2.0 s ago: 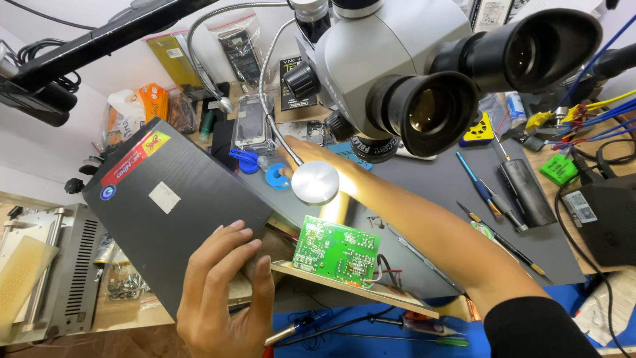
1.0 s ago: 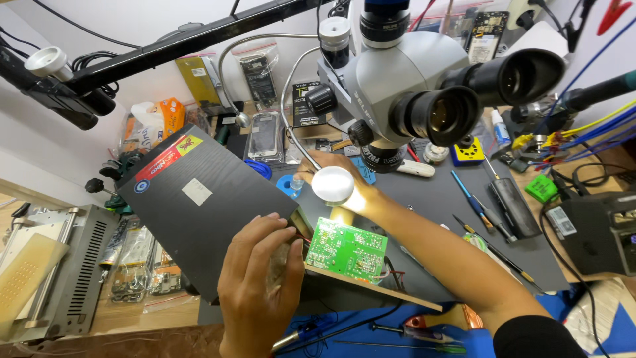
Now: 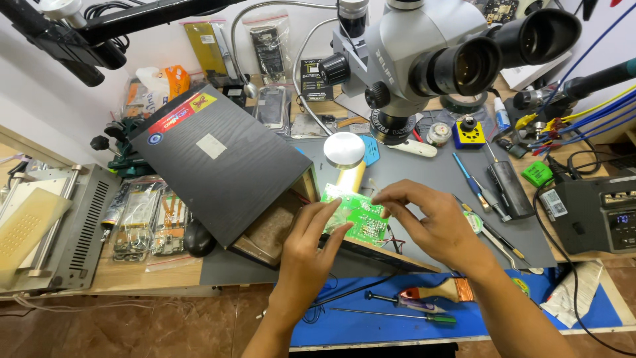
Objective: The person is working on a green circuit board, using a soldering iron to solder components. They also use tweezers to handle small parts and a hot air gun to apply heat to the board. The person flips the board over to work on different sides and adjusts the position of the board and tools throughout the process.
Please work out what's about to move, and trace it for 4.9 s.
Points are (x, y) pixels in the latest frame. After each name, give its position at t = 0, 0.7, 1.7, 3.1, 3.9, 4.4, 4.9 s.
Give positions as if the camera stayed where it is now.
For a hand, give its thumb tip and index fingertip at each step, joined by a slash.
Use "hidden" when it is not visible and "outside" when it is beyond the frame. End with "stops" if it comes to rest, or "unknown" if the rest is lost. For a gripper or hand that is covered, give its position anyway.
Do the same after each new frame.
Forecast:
small clear bottle: (340, 214) (330, 222) (334, 222) (322, 255) stops
white cotton swab: hidden (363, 213) (366, 216) (374, 233) (372, 226) stops
left hand: (347, 232)/(341, 205) (337, 236)/(335, 216) (338, 237)/(337, 217) (325, 274)/(323, 254) stops
right hand: (389, 210)/(377, 205) (372, 222)/(371, 219) (374, 223)/(375, 220) (387, 240)/(382, 241) (382, 233)/(379, 234) stops

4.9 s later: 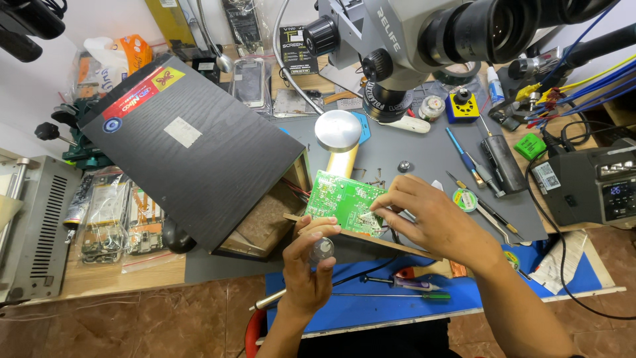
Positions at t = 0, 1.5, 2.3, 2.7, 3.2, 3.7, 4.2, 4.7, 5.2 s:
small clear bottle: (322, 249) (321, 256) (319, 265) (319, 265) (319, 265) (319, 262) (318, 261) (318, 259) (321, 253)
white cotton swab: (370, 212) (370, 221) (368, 223) (368, 221) (377, 211) (366, 231) (365, 223) stops
left hand: (327, 267)/(320, 244) (327, 274)/(318, 252) (323, 287)/(315, 260) (322, 286)/(316, 260) (323, 285)/(317, 259) (323, 284)/(315, 258) (324, 281)/(315, 257) (325, 278)/(316, 254) (325, 271)/(318, 249)
right hand: (380, 219)/(377, 219) (374, 223)/(379, 221) (375, 226)/(374, 225) (373, 224)/(377, 224) (384, 217)/(386, 214) (371, 237)/(375, 235) (371, 227)/(375, 224) (376, 221)/(379, 219) (377, 225)/(378, 223)

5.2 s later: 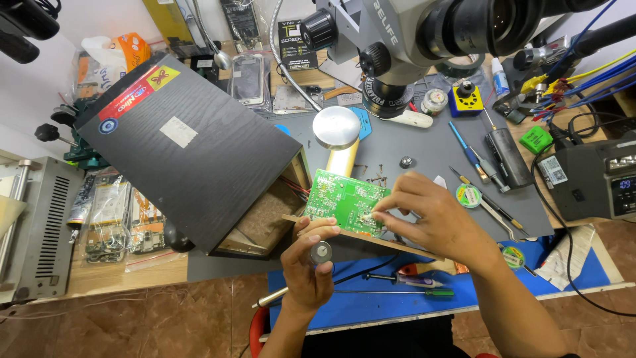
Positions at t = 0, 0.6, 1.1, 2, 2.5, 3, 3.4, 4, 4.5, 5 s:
green circuit board on wooden panel: (346, 203) (346, 205) (344, 207) (347, 206) (346, 200) (343, 199) (343, 199) (343, 199) (341, 225) (342, 228)
small clear bottle: (321, 252) (320, 255) (317, 261) (321, 263) (318, 246) (403, 299) (465, 189) (438, 159) stops
white cotton swab: (370, 216) (393, 194) (436, 177) (410, 188) (413, 206) stops
left hand: (325, 270)/(317, 247) (323, 273)/(316, 251) (319, 280)/(312, 257) (320, 282)/(315, 256) (326, 260)/(316, 241) (413, 327)/(388, 281) (374, 295)/(384, 279) (323, 257)/(297, 222) (314, 263)/(286, 237) (313, 266)/(283, 240)
right hand: (377, 222)/(379, 221) (401, 202)/(400, 198) (438, 195)/(430, 185) (419, 197)/(409, 190) (447, 224)/(429, 217) (418, 330)/(404, 285) (460, 207)/(464, 185) (440, 167)/(437, 159) (382, 229)/(378, 221) (386, 230)/(386, 222)

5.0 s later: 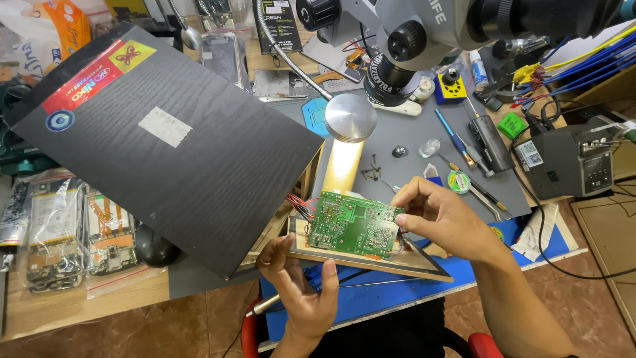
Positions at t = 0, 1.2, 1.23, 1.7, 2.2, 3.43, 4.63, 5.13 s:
green circuit board on wooden panel: (355, 226) (359, 198) (359, 197) (362, 192) stops
blue solder wire spool: (271, 124) (271, 124) (271, 124) (271, 124) (271, 124) (271, 124) (262, 127) (297, 103)
left hand: (328, 270)/(293, 244) (334, 241)/(290, 211) (333, 241)/(290, 211) (327, 255)/(308, 243) (371, 284)/(370, 274) (408, 292)/(398, 274) (469, 261)/(452, 248) (437, 294)/(429, 278)
right hand: (399, 224)/(397, 216) (424, 179)/(416, 166) (433, 176)/(427, 172) (576, 178)/(564, 196) (518, 167)/(503, 174) (421, 177)/(410, 171) (247, 112)/(257, 115) (330, 151)/(314, 140)

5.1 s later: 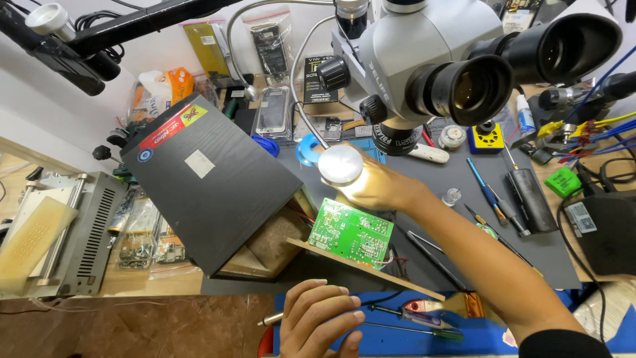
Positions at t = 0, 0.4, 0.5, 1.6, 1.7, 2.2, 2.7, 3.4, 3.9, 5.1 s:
blue solder wire spool: (309, 150) (400, 217) (400, 239) (332, 347) (332, 347) hidden hidden (337, 297) outside outside
left hand: (358, 337)/(365, 322) (342, 327)/(328, 305) (356, 324)/(332, 292) outside/(361, 352) (368, 357)/(366, 344) (348, 324)/(344, 321) (330, 264)/(329, 261) (375, 286)/(374, 279) outside outside
right hand: (333, 192)/(320, 182) (439, 252)/(409, 245) (447, 271)/(416, 268) (378, 355)/(377, 351) (379, 352)/(378, 347) (411, 320)/(412, 315) outside outside outside outside

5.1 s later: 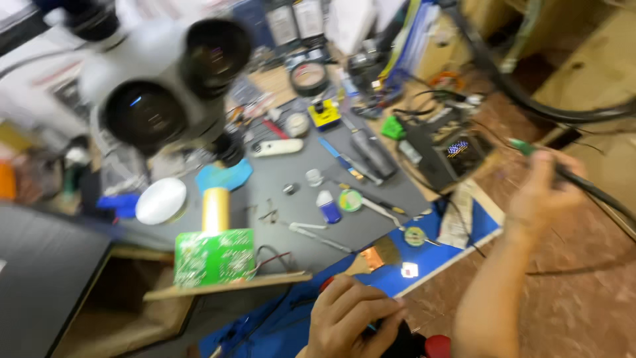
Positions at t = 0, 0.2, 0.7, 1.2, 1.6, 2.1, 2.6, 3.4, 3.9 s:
blue solder wire spool: (371, 329) (292, 356) (144, 328) (160, 323) (171, 334) (174, 336) (182, 327) stops
soldering iron with green grip: (524, 148) (513, 166) (289, 248) (259, 276) (251, 285) (247, 287) (238, 289) (235, 291) (231, 293)
left hand: (403, 310)/(397, 312) (324, 332)/(317, 332) (165, 307)/(164, 303) (179, 304)/(178, 304) (188, 308)/(185, 312) (189, 310)/(186, 314) (195, 305)/(191, 309) stops
right hand: (541, 160)/(545, 160) (520, 182)/(517, 178) (326, 258)/(326, 240) (292, 283)/(291, 268) (284, 289)/(285, 279) (282, 289)/(284, 279) (274, 296)/(272, 286) (273, 297)/(271, 288) (270, 298)/(268, 290)

